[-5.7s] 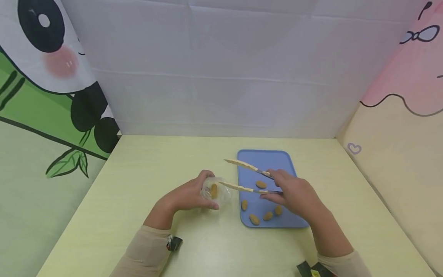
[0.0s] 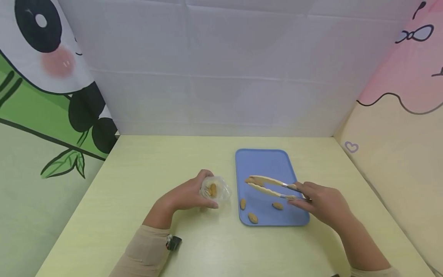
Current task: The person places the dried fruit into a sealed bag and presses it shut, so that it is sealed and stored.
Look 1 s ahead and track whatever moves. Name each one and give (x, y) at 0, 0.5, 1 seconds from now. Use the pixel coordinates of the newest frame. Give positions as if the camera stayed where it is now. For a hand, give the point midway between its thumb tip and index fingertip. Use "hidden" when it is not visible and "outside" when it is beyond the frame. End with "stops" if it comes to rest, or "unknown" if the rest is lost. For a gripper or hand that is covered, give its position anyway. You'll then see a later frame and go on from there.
cream-tipped metal tongs: (280, 189) (268, 185) (256, 183)
brown almond: (249, 180) (238, 176) (226, 178)
right hand: (283, 196) (272, 191) (260, 189)

